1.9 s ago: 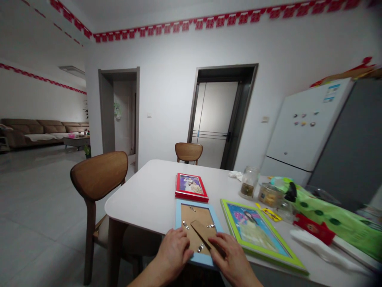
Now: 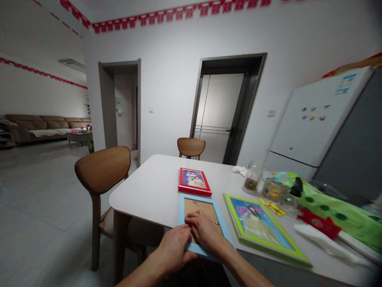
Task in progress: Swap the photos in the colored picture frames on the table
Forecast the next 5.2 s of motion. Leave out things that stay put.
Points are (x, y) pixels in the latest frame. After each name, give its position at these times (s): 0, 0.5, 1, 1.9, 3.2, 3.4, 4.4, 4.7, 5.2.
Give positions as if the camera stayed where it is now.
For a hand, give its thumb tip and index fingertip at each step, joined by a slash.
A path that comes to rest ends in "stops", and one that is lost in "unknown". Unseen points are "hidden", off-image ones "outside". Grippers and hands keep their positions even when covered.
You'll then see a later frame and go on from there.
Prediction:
light blue picture frame: (202, 223) (201, 222) (201, 224) (203, 232) (204, 231) (209, 226) (267, 215) (264, 219) (261, 221)
brown backing board with stand: (202, 221) (200, 220) (199, 222) (201, 232) (204, 231) (208, 226) hidden hidden hidden
left hand: (195, 258)/(194, 240) (193, 256)/(191, 242) (193, 260)/(191, 243) (196, 274)/(195, 244) (206, 280)/(205, 248) (206, 263)/(204, 242) (245, 229)/(242, 218) (247, 235)/(246, 219) (207, 217)/(202, 204)
right hand: (190, 224)/(185, 230) (207, 242)/(197, 243) (207, 226)/(196, 218) (199, 205)/(199, 207) (204, 197)/(204, 200) (223, 196)/(218, 196) (281, 214)/(274, 211) (280, 219)/(276, 214) (217, 197)/(215, 190)

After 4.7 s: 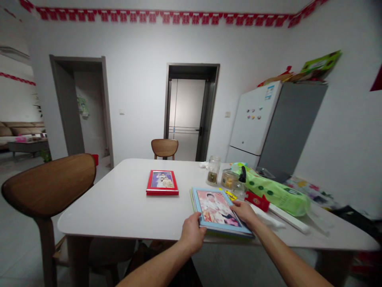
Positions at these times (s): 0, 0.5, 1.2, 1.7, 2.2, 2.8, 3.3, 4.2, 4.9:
red picture frame: (162, 181) (162, 181) (162, 189) (151, 199) (158, 223) (161, 225) (157, 225) (155, 226) (154, 226)
purple wedding photo with cream back: (162, 180) (162, 180) (163, 189) (152, 198) hidden hidden hidden hidden hidden
left hand: (204, 228)/(203, 213) (170, 220)/(167, 207) (157, 203)/(154, 208) (149, 206)/(149, 200) (159, 246)/(170, 224) (156, 261)/(162, 227) (153, 263)/(160, 229) (148, 262)/(149, 242) (145, 261)/(146, 240)
right hand: (231, 206)/(229, 202) (181, 197)/(180, 190) (162, 204)/(160, 194) (153, 222)/(152, 205) (171, 216)/(167, 208) (179, 232)/(172, 219) (179, 231)/(171, 235) (163, 220)/(161, 217) (148, 225)/(146, 224)

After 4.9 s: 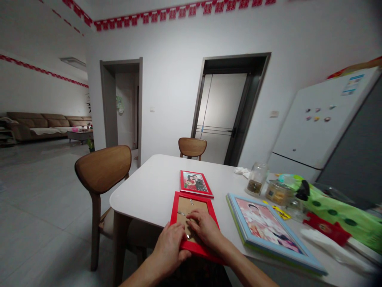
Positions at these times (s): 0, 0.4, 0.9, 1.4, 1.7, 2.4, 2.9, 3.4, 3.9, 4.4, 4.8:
red picture frame: (196, 223) (195, 223) (198, 226) (199, 226) (204, 235) (202, 227) (205, 223) (206, 223) (204, 227) stops
brown backing board with stand: (195, 220) (193, 219) (195, 224) (198, 223) (196, 219) (159, 210) stops
purple wedding photo with cream back: hidden hidden hidden hidden hidden (201, 225) (204, 219) (190, 201) (174, 215) (175, 216) (172, 211)
left hand: (189, 254)/(188, 235) (190, 255)/(189, 233) (194, 260)/(190, 234) (193, 259)/(190, 231) (186, 224)/(183, 209) (148, 212)/(146, 202) (173, 220)/(175, 211) (187, 217)/(191, 198) (157, 224)/(158, 212) (169, 236)/(171, 217) (171, 224)/(179, 213)
right hand: (189, 220)/(186, 219) (183, 208)/(183, 210) (193, 207)/(191, 203) (205, 228)/(200, 215) (198, 217)/(195, 207) (223, 229)/(220, 213) (221, 219)/(226, 208) (218, 216)/(222, 203) (225, 228)/(223, 219) (224, 228)/(222, 225) (221, 230)/(218, 221)

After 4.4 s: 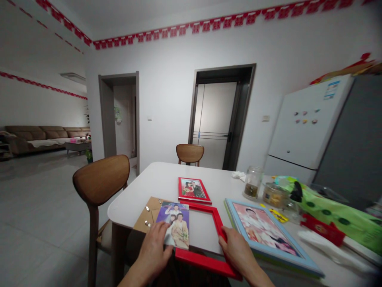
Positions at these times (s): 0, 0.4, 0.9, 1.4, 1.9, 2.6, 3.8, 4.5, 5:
brown backing board with stand: (152, 216) (152, 216) (152, 216) (152, 216) (152, 216) (153, 218) (201, 231) (198, 230) (197, 229)
purple wedding photo with cream back: (173, 224) (170, 218) (194, 215) (207, 230) (202, 228) (201, 233) hidden hidden hidden
left hand: (168, 245)/(169, 225) (169, 232)/(177, 221) (184, 219)/(187, 213) (191, 256)/(190, 232) (193, 261)/(192, 240) (160, 252)/(166, 226) (201, 255)/(202, 247) (191, 268)/(192, 249) (195, 267)/(191, 242)
right hand: (222, 234)/(220, 231) (219, 236)/(216, 227) (206, 219)/(202, 217) unknown

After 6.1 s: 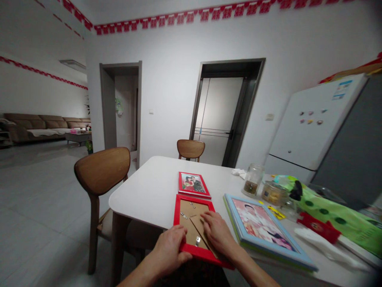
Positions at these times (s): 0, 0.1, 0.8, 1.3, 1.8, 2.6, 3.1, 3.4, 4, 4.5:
red picture frame: (199, 226) (199, 225) (197, 228) (197, 231) (198, 223) (267, 217) (264, 222) stops
brown backing board with stand: (197, 223) (196, 223) (194, 226) (195, 231) (199, 222) hidden hidden hidden hidden hidden
red picture frame: (193, 184) (193, 184) (193, 184) (193, 184) (193, 184) (193, 184) (193, 184) (194, 183) (197, 212) (189, 202)
left hand: (191, 258)/(189, 238) (191, 259)/(189, 240) (191, 263)/(189, 238) (189, 272)/(189, 245) (201, 256)/(203, 233) (249, 229)/(245, 216) (222, 226)/(216, 210) (192, 218)/(190, 206) (205, 246)/(201, 222) (189, 213)/(183, 195)
right hand: (204, 221)/(199, 218) (198, 220)/(193, 218) (189, 213)/(187, 213) (193, 203)/(195, 207) (224, 208)/(219, 207) (286, 218)/(279, 214) (251, 203)/(248, 198) (195, 193)/(196, 189) (213, 232)/(204, 220) (197, 225)/(199, 205)

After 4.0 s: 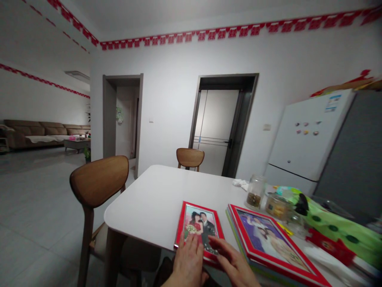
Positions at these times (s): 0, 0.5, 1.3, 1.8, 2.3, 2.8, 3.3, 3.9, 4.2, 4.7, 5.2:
red picture frame: (199, 230) (190, 218) (195, 241) (195, 244) (195, 243) (194, 243) (193, 244) (195, 242) (198, 247) (197, 243) (200, 242)
brown backing board with stand: hidden (195, 217) (194, 239) (195, 242) (194, 241) (192, 239) (190, 241) (194, 238) (194, 234) (155, 223) (150, 222)
left hand: (210, 272)/(205, 242) (191, 232)/(185, 211) (176, 273)/(175, 244) (184, 280)/(183, 253) (186, 281)/(182, 249) (186, 278)/(186, 253) (186, 281)/(183, 249) (186, 279)/(185, 249) (184, 252)/(179, 229) (145, 222)/(145, 215) (178, 245)/(179, 228)
right hand: (218, 255)/(207, 239) (200, 247)/(202, 222) (198, 262)/(190, 257) (197, 244)/(192, 238) (208, 234)/(205, 238) (178, 226)/(178, 231) (186, 220)/(184, 218) (198, 246)/(194, 233) (199, 236)/(196, 227) (212, 238)/(211, 229) (216, 235)/(216, 223)

